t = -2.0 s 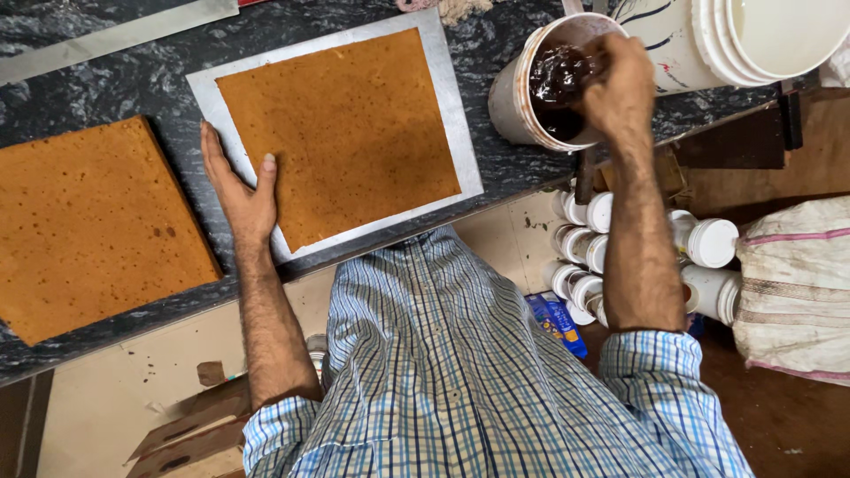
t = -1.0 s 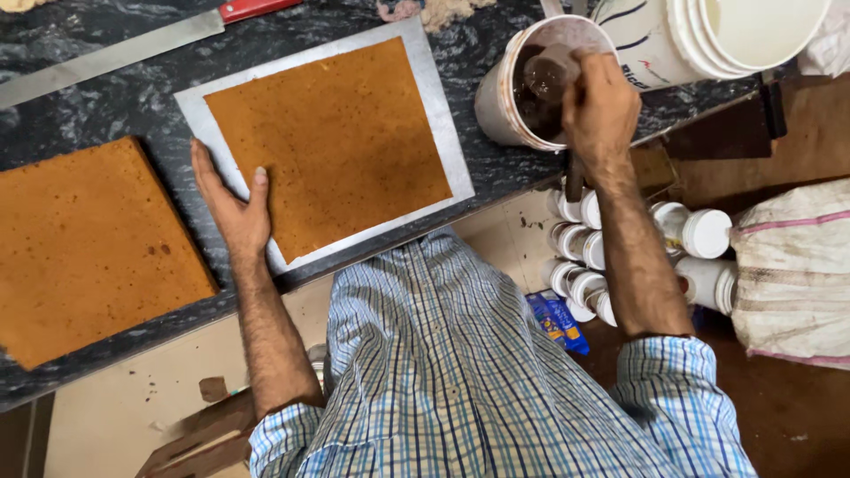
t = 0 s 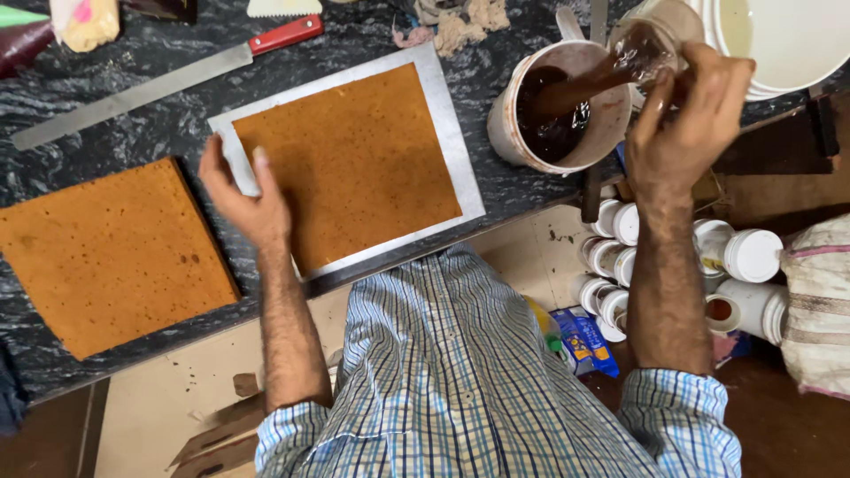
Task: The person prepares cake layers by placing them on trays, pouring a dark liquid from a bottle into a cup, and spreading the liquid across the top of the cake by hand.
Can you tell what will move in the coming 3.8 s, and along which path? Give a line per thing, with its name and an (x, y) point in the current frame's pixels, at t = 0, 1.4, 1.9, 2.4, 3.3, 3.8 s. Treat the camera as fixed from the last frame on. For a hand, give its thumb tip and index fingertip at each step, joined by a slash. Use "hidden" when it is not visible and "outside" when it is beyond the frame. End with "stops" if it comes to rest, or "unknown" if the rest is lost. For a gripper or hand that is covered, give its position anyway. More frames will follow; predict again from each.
small clear plastic cup: (651, 45) (558, 100) (514, 121) (520, 107) (534, 91) (428, 164)
left hand: (271, 151)/(220, 132) (422, 76)/(378, 30) (340, 291)/(247, 248) (344, 275)/(258, 240) (338, 272)/(252, 238) (349, 258)/(258, 228)
right hand: (678, 68)/(688, 48) (569, 101)/(577, 92) (529, 116)/(535, 109) (542, 117)/(532, 98) (561, 97)/(551, 63) (452, 164)/(442, 149)

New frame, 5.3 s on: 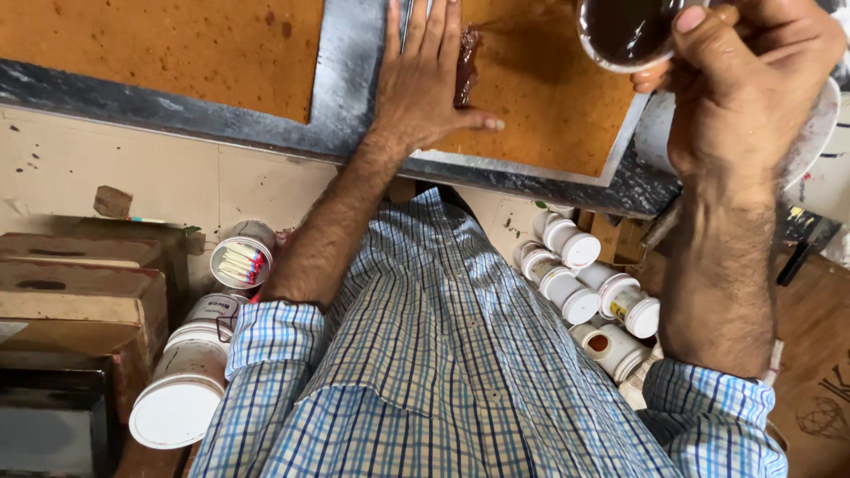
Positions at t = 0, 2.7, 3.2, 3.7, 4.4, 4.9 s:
small clear plastic cup: (632, 24) hidden (778, 11) (762, 16) (740, 23) (726, 28)
left hand: (500, 130)/outside (552, 39)/outside (578, 156)/(597, 24) (530, 56)/outside (547, 127)/outside (540, 88)/outside

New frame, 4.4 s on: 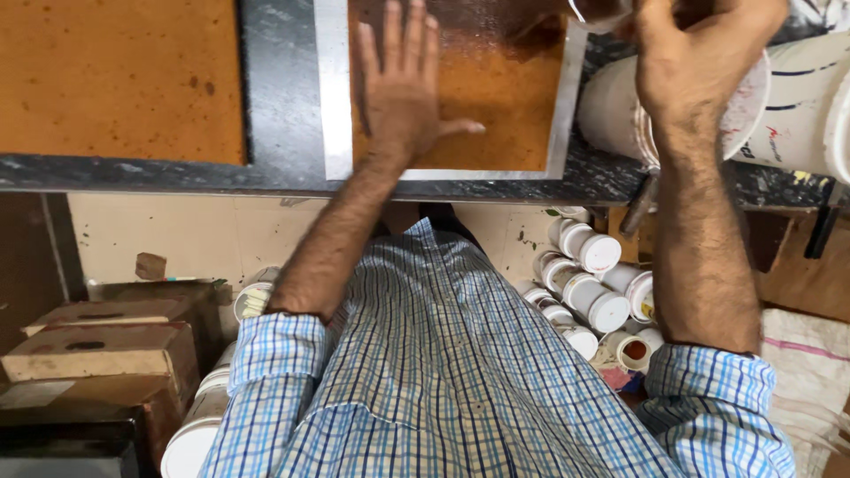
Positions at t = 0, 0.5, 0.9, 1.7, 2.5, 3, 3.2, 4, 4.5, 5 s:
small clear plastic cup: (602, 11) (584, 17) (603, 32) (740, 112) (710, 96) (732, 81) (636, 65) (611, 57) (681, 74) (580, 75)
left hand: (482, 134)/(434, 20) (466, 101)/outside (511, 171)/(481, 56) (547, 180)/(533, 70) (547, 170)/(524, 70) (488, 159)/(457, 61) (463, 120)/(394, 25) (497, 132)/(430, 32) (534, 201)/(524, 91) (463, 150)/(388, 57)
right hand: outside/(659, 5) (646, 5)/(650, 16) (642, 29)/(637, 15) (752, 113)/(780, 86) (748, 117)/(746, 80) (761, 92)/(773, 51) (672, 75)/(678, 30) (661, 48)/(667, 65) (717, 75)/(722, 49) (622, 68)/(628, 56)

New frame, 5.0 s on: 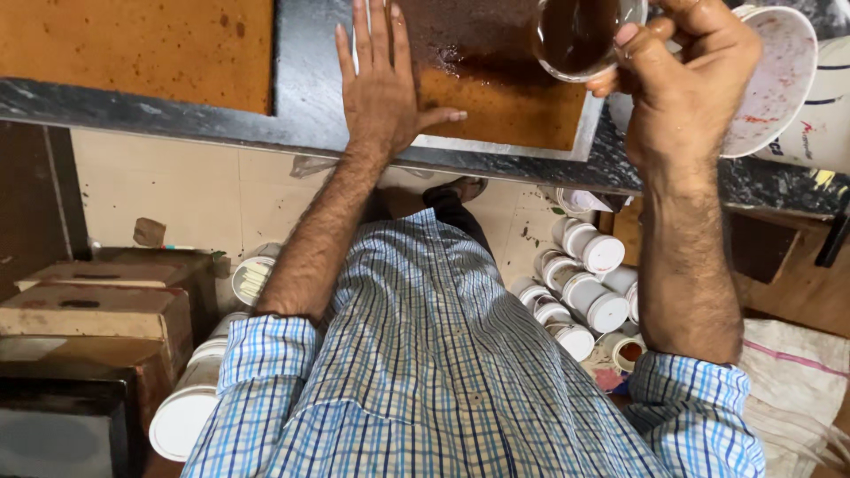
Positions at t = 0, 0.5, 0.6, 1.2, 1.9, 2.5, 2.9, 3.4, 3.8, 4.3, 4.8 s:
small clear plastic cup: (587, 32) (694, 54) (705, 59) (579, 49) (692, 78) (562, 86) (558, 83) (623, 105) (601, 125) (486, 147) (467, 115)
left hand: (461, 117)/(389, 11) (555, 167)/(521, 53) (558, 186)/(548, 72) (458, 125)/(384, 25) (567, 193)/(540, 87) (472, 136)/(386, 69) (490, 132)/(388, 81) (594, 145)/(483, 133) (620, 161)/(512, 152) (532, 139)/(410, 161) (454, 187)/(354, 133)
right hand: (631, 25)/(639, 12) (733, 71)/(747, 40) (740, 78)/(756, 46) (618, 55)/(631, 19) (729, 91)/(747, 64) (602, 93)/(612, 66) (596, 85)/(614, 74) (667, 107)/(681, 97) (641, 125)/(657, 119) (531, 148)/(536, 144) (501, 135)/(498, 130)

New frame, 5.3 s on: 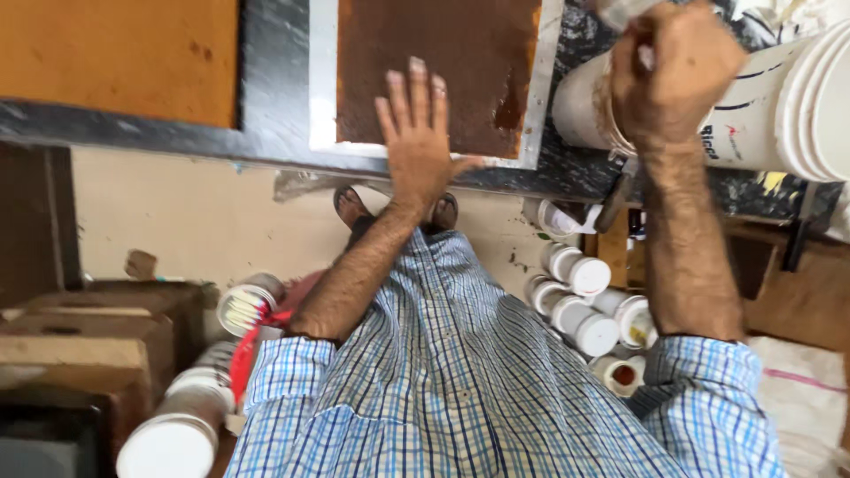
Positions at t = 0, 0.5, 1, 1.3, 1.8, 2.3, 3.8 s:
small clear plastic cup: (624, 11) (731, 43) (710, 70) (701, 80) (764, 53) (616, 63) hidden
left hand: (487, 159)/(425, 79) (493, 161)/(458, 64) (504, 141)/(467, 45) (506, 137)/(453, 49) (483, 129)/(416, 57) (457, 172)/(399, 88) (468, 54)/(421, 28)
right hand: (656, 21)/(651, 19) (766, 29)/(793, 40) (679, 113)/(669, 91) (726, 88)/(717, 61) (787, 62)/(793, 27) (648, 63)/(652, 32) outside

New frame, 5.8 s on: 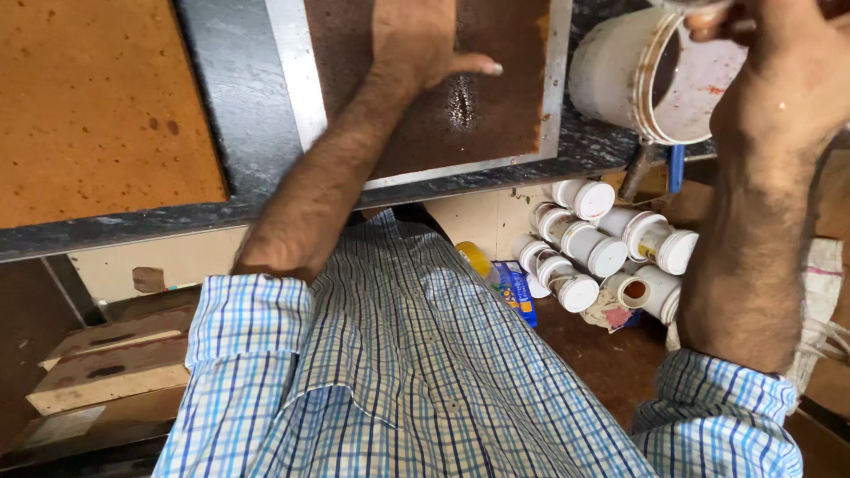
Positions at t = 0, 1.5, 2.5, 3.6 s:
small clear plastic cup: (693, 4) (673, 99) (701, 55) (507, 120)
right hand: (752, 11)/(722, 18) (709, 108)/(724, 91) (736, 80)/(769, 60) (544, 140)/(560, 134)

